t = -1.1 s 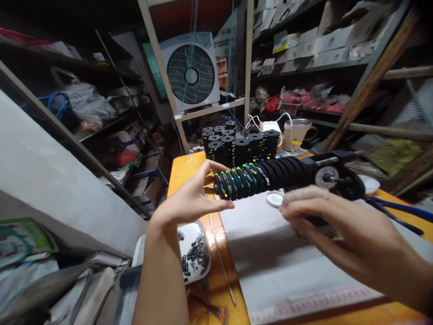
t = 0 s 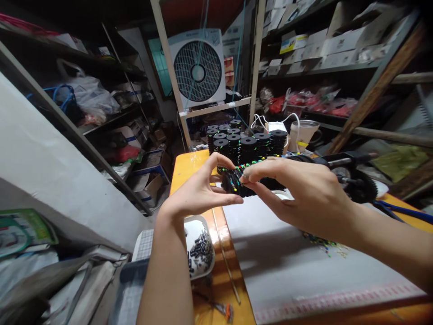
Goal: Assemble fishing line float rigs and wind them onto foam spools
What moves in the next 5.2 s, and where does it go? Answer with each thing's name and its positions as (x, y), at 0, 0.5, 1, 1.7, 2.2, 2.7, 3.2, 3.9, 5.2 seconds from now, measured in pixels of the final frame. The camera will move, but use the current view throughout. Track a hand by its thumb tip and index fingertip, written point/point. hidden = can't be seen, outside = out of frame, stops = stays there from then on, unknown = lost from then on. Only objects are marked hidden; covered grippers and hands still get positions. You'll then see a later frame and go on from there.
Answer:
row of black foam spools on a spindle: (265, 175) (264, 175) (264, 175) (280, 173) (283, 174) (280, 172) (274, 175) (274, 176) (278, 174)
left hand: (245, 200)/(234, 173) (247, 203)/(233, 170) (245, 204)/(233, 172) (263, 195)/(265, 162) (263, 192)/(271, 165) (272, 191)/(270, 163) (270, 190)/(269, 162) (265, 193)/(269, 164) (228, 161)/(233, 170)
right hand: (254, 180)/(250, 185) (255, 186)/(250, 195) (252, 200)/(244, 205) (344, 234)/(331, 231) (309, 233)/(301, 236) (319, 199)/(314, 200) (291, 163)/(284, 167) (293, 171)/(280, 177) (324, 203)/(332, 178)

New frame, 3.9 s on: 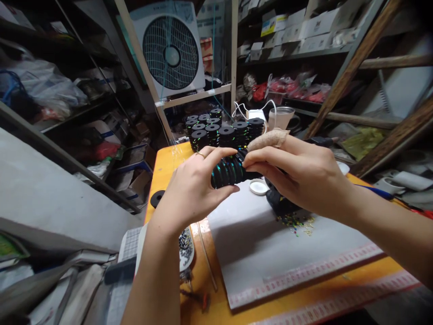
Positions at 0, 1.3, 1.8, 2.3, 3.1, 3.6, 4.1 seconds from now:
left hand: (234, 185)/(237, 155) (190, 156)/(203, 164) (200, 176)/(203, 164) (218, 184)/(207, 162) (222, 192)/(207, 161) (137, 220)/(139, 205) (161, 322)/(169, 297)
right hand: (255, 162)/(245, 169) (290, 190)/(292, 166) (293, 202)/(297, 183) (310, 237)/(300, 226) (305, 239)/(294, 228) (263, 256)/(240, 245) unknown

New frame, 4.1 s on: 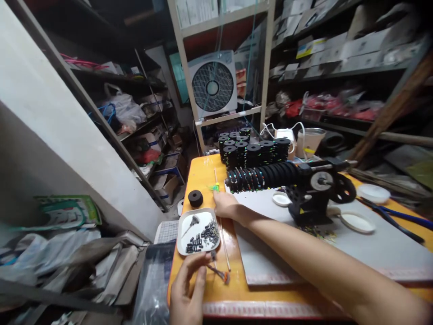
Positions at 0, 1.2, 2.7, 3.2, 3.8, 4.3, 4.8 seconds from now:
long thin wooden stick: hidden (231, 207) (245, 206) stops
left hand: (203, 264)/(205, 258) (208, 202)/(205, 196) (219, 205)/(212, 201) stops

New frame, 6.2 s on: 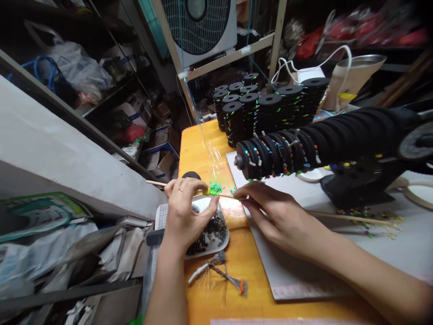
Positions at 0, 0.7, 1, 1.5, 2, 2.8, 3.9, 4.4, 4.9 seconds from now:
long thin wooden stick: (267, 203) (263, 201) (248, 195) (224, 186) (201, 167) (214, 167) (231, 176) stops
bunch of green beaded line rigs: (234, 191) (239, 194) hidden hidden hidden (259, 183) (233, 225) hidden hidden
left hand: (213, 194)/(208, 190) (215, 196)/(219, 188) (204, 185)/(205, 186) (217, 185)/(227, 181) (182, 160)/(190, 162) (213, 161)/(214, 156) (235, 226)/(234, 224) unknown
right hand: (246, 203)/(235, 200) (236, 199)/(232, 195) (242, 195)/(235, 195) (245, 192)/(239, 195) (253, 193)/(253, 195) (262, 184)/(260, 184) (264, 249)/(232, 239) unknown

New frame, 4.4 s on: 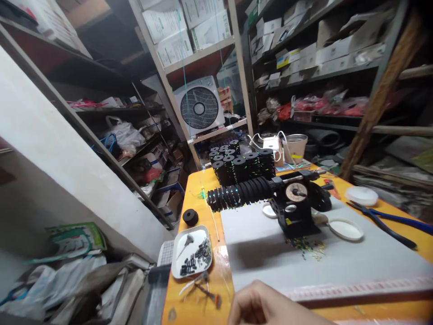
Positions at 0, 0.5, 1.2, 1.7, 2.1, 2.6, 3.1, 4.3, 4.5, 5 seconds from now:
bunch of green beaded line rigs: hidden hidden (262, 238) (265, 232) (270, 239) (254, 243) (256, 238) (252, 244) (257, 242) (264, 245)
green beaded line rig: hidden hidden hidden (272, 229) (276, 216) (270, 189) stops
right hand: outside outside (268, 189)/(254, 175) (280, 231)/(280, 237) (284, 220)/(282, 223) (275, 197)/(278, 203) (286, 219)/(279, 216) (285, 205)/(281, 206) (295, 220)/(287, 215) (279, 243)/(273, 246)

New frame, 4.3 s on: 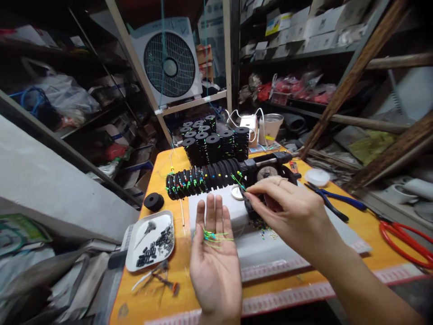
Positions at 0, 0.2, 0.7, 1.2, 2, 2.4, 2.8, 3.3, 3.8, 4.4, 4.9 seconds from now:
bunch of green beaded line rigs: (213, 237) (219, 235) (226, 238) (205, 239) (206, 237) (215, 239) (203, 244) (195, 246) (195, 253) (202, 246) (189, 256)
green beaded line rig: hidden hidden (228, 235) (233, 182) (228, 181) stops
green beaded line rig: hidden hidden hidden hidden hidden (218, 236) (224, 205) (223, 178) (220, 182) stops
green beaded line rig: hidden hidden hidden hidden hidden hidden hidden hidden hidden (199, 250) (212, 180)
left hand: (200, 223)/(202, 203) (205, 221)/(210, 202) (212, 224)/(219, 204) (194, 227)/(194, 206) (195, 224)/(198, 204) (203, 223)/(210, 204) (194, 226)/(196, 207) (185, 229)/(186, 209) (186, 231)/(187, 214) (193, 231)/(200, 211) (179, 234)/(182, 212)
right hand: (254, 193)/(250, 194) (262, 210)/(255, 205) (242, 235)/(235, 240) (241, 191)/(237, 192) (246, 217)/(237, 214) (230, 235)/(223, 239) (232, 212)/(231, 215) (235, 182)/(234, 189) (232, 208)/(229, 208) (213, 248)/(207, 255) (221, 186)/(226, 192)

